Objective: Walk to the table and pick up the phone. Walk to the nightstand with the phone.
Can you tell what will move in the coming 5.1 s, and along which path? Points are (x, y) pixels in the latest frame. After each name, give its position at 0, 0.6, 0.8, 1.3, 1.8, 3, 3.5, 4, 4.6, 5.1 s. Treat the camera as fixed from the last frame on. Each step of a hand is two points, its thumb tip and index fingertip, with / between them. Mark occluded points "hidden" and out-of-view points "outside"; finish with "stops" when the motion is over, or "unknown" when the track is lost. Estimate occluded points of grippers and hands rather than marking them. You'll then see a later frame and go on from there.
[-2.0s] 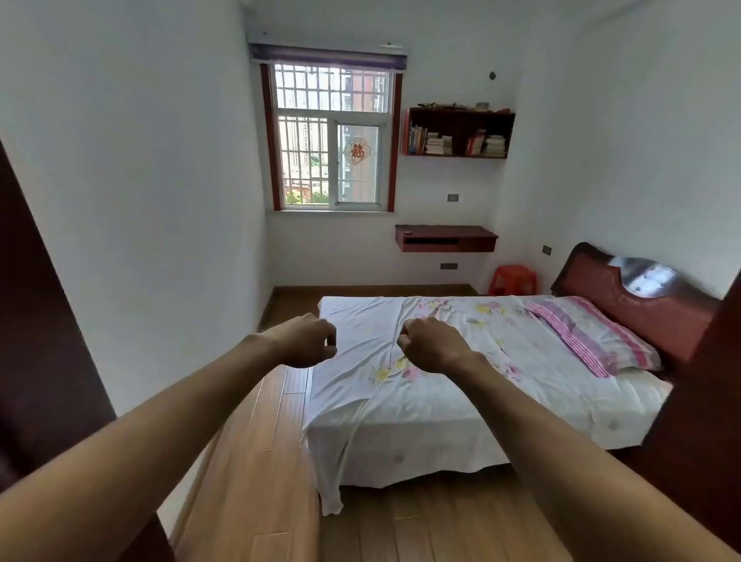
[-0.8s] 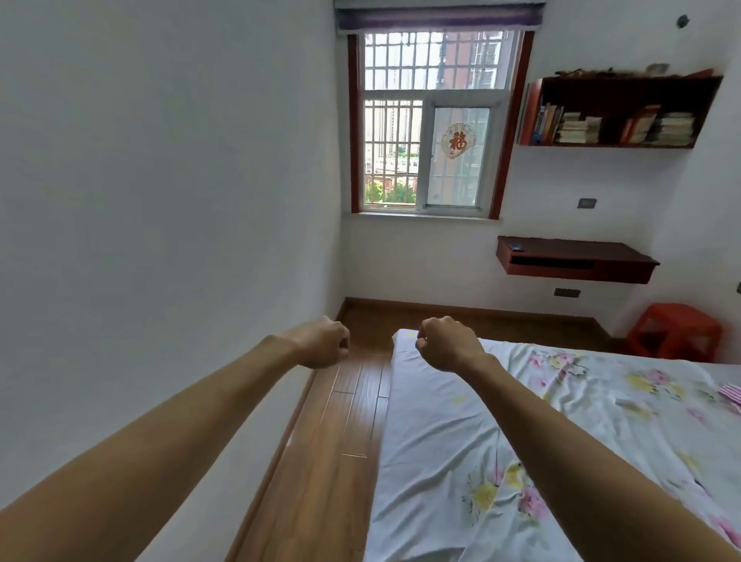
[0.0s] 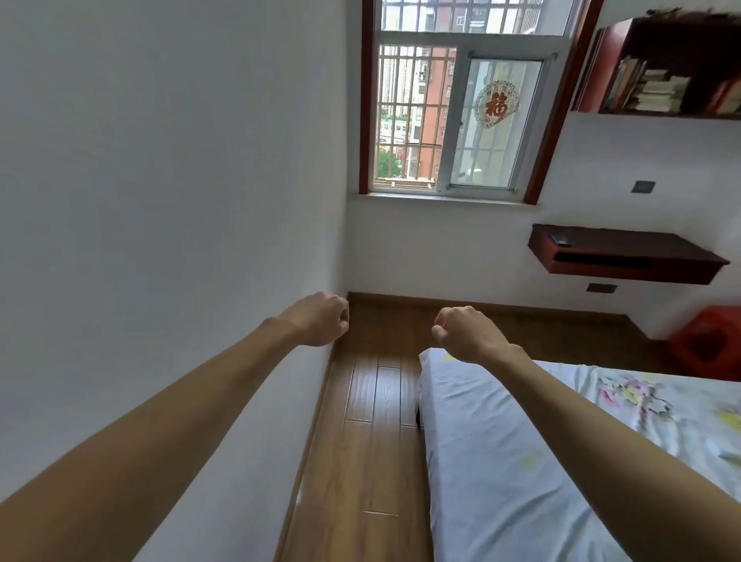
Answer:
phone in blue case: (560, 240) (560, 240) (560, 240) (560, 240) (560, 240) (560, 240) (560, 240) (557, 236) (557, 233) (536, 208)
left hand: (345, 318)/(344, 323) (384, 239)/(382, 245) (385, 234)/(385, 239) (405, 201)/(404, 206) (449, 198)/(447, 202) (547, 206)/(544, 211) (554, 216)/(552, 221) (550, 224)/(548, 229) (543, 212)/(542, 216) (532, 203)/(531, 202)
right hand: (441, 325)/(447, 334) (423, 248)/(426, 259) (424, 239)/(425, 246) (441, 211)/(442, 217) (477, 205)/(478, 210) (567, 211)/(568, 217) (569, 228)/(577, 228) (551, 236)/(564, 233) (552, 229)/(566, 229) (540, 210)/(538, 207)

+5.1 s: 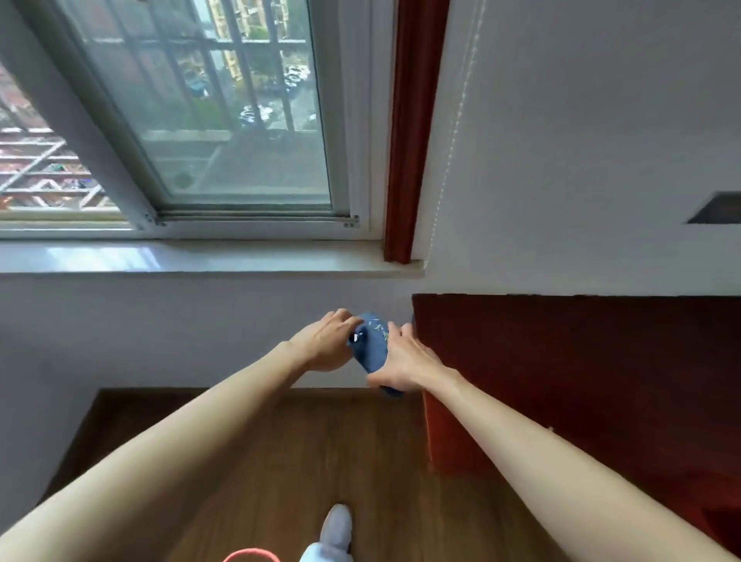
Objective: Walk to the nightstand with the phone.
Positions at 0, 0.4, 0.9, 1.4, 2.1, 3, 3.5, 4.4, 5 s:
phone in blue case: (374, 348) (221, 405) outside outside hidden hidden hidden hidden hidden
left hand: (353, 342)/(361, 318) (181, 442)/(186, 391) outside outside unknown
right hand: (368, 385)/(388, 331) (221, 449)/(215, 372) outside outside unknown

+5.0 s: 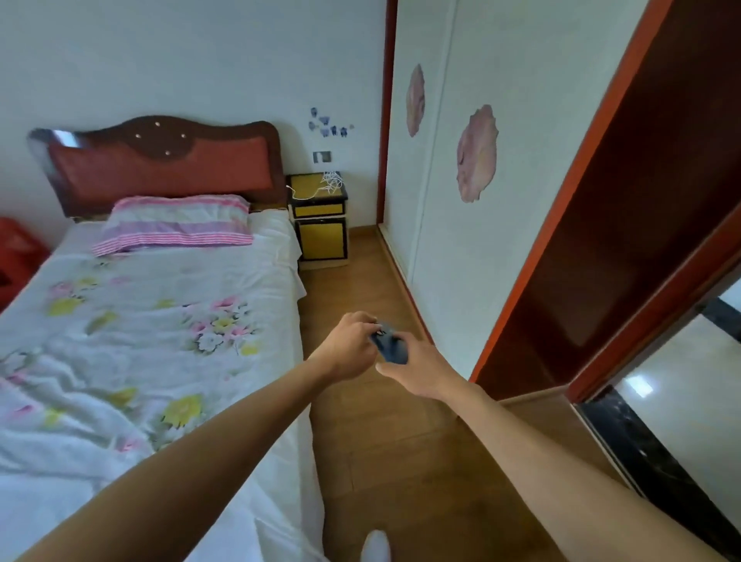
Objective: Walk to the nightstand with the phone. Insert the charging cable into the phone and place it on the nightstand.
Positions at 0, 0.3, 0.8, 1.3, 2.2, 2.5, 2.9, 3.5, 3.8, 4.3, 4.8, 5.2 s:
phone in blue case: (389, 344) (366, 264) (344, 201) (331, 161) (305, 135) (304, 140) (298, 154) (277, 183) (275, 182) (276, 161) (287, 127) (291, 114)
white charging cable: (329, 184) (329, 184) (329, 184) (329, 184) (329, 184) (329, 184) (329, 184) (329, 184) (331, 183) (324, 168) (310, 118) (308, 108)
left hand: (368, 341)/(379, 337) (346, 260)/(350, 252) (328, 197)/(331, 201) (317, 156)/(320, 162) (293, 132)/(295, 132) (295, 137)/(298, 139) (293, 150)/(295, 156) (278, 178)/(279, 183) (274, 174)/(277, 183) (270, 151)/(277, 162) (279, 119)/(290, 128) (284, 106)/(295, 116)
right hand: (376, 361)/(385, 339) (361, 277)/(370, 259) (344, 209)/(349, 198) (332, 166)/(334, 158) (305, 141)/(309, 136) (305, 144)/(307, 142) (297, 155)/(300, 158) (293, 181)/(296, 185) (292, 191)/(298, 192) (296, 170)/(293, 169) (299, 103)/(296, 103) (299, 94)/(298, 94)

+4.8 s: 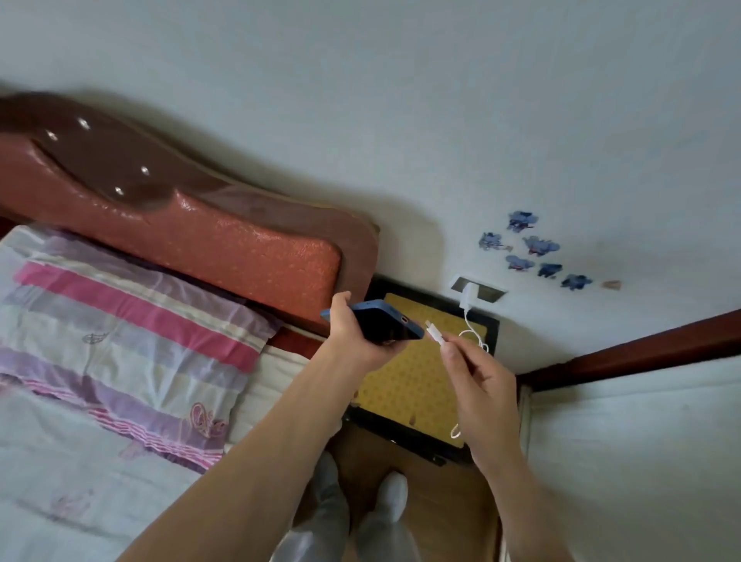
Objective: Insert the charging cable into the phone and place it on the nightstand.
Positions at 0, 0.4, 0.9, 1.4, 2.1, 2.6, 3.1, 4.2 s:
phone in blue case: (379, 321) (400, 320) (397, 308) (405, 300) (416, 299) (399, 344) (391, 363) (398, 353)
white charging cable: (469, 348) (476, 337) (539, 440) (556, 441) (527, 413) (487, 385) (460, 383) (463, 388)
left hand: (361, 287)/(390, 313) (388, 286)/(418, 313) (397, 274)/(422, 300) (413, 265)/(417, 284) (435, 281)/(436, 299) (421, 323)/(412, 332) (412, 348)/(403, 364) (386, 343)/(388, 347)
right hand: (447, 346)/(432, 332) (462, 356)/(460, 325) (474, 362)/(464, 344) (477, 356)/(476, 347) (458, 381)/(458, 383) (429, 395)/(426, 387) (388, 377)/(390, 372) (419, 377)/(420, 377)

